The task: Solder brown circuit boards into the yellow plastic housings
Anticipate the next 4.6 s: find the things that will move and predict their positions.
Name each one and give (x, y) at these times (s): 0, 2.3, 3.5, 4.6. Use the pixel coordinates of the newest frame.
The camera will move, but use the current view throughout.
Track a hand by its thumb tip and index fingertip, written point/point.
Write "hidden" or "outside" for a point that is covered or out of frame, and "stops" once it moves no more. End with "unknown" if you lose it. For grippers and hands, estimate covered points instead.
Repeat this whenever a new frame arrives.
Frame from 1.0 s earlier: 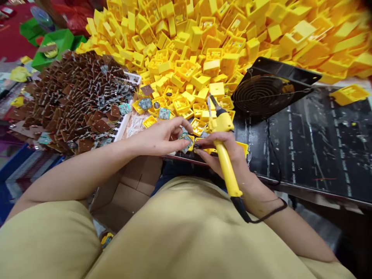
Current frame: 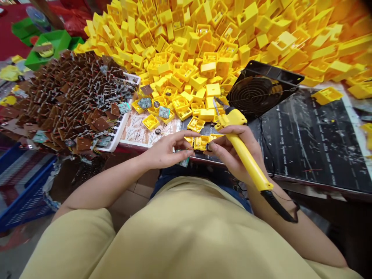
yellow soldering gun: (237, 138) (254, 160) hidden (259, 160)
left hand: (196, 157)/(201, 141) (183, 141)/(185, 143) (183, 140)/(184, 143) (187, 134)/(188, 138)
right hand: (210, 147)/(220, 135) (243, 167)/(247, 145) unknown

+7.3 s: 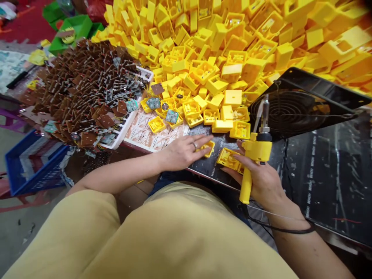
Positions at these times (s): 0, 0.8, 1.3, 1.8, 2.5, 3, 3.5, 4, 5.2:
yellow soldering gun: (252, 157) (250, 157) (253, 169) (253, 188) (265, 188) (261, 188) (257, 188) (253, 188) hidden
yellow plastic housing: (228, 158) (220, 157) stops
small circuit board: (172, 117) (172, 113) hidden hidden hidden (185, 140) hidden hidden hidden
left hand: (203, 151)/(211, 147) (176, 115)/(175, 116) (193, 141)/(191, 144) (195, 140)/(192, 143) (197, 139)/(193, 142) (190, 123)/(181, 124) (193, 142)/(191, 145) (192, 142)/(189, 145) (193, 142)/(188, 147)
right hand: (225, 167)/(228, 154) (217, 165)/(225, 152) (213, 167)/(219, 161) (235, 185)/(241, 179) (248, 185)/(250, 189) unknown

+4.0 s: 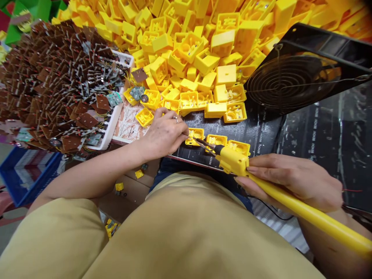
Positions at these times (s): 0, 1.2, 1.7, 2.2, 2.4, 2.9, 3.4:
yellow soldering gun: (253, 175) hidden hidden (226, 135) (244, 133) (266, 164) (256, 174)
yellow plastic housing: (195, 137) (196, 138) (196, 138) (196, 138) (196, 138) (179, 132) (195, 139)
yellow plastic housing: (238, 149) (238, 149) (225, 147) (214, 145) (212, 145) (213, 147) hidden
left hand: (185, 132)/(182, 136) (186, 132)/(182, 138) (147, 90)/(156, 90) (140, 94)/(135, 95) (166, 134)/(168, 131) (171, 127)/(170, 129) (189, 130)/(185, 132)

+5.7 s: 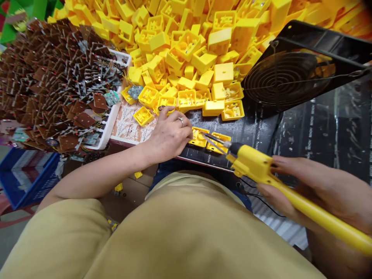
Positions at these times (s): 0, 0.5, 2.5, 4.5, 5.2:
yellow soldering gun: (270, 178) (255, 176) (296, 171) (270, 140) (244, 135)
yellow plastic housing: (198, 137) (198, 136) (198, 136) (181, 137) hidden
yellow plastic housing: (219, 143) (219, 143) (219, 143) (195, 137) hidden
left hand: (190, 134)/(187, 139) (189, 133)/(187, 138) (188, 134)/(186, 140) (185, 151)/(191, 131) (153, 160)/(159, 132)
right hand: (258, 182)/(262, 161) (243, 175)/(247, 176) (273, 169)/(283, 144) (238, 149)/(237, 139) (217, 149)/(223, 137)

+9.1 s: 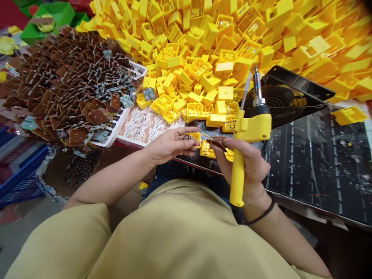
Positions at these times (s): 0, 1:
yellow soldering gun: (245, 138) (232, 139)
bunch of brown circuit boards: (210, 141) (201, 146)
left hand: (200, 144)/(201, 132) (200, 150)/(202, 152)
right hand: (213, 149)/(223, 140) (201, 147)/(214, 136)

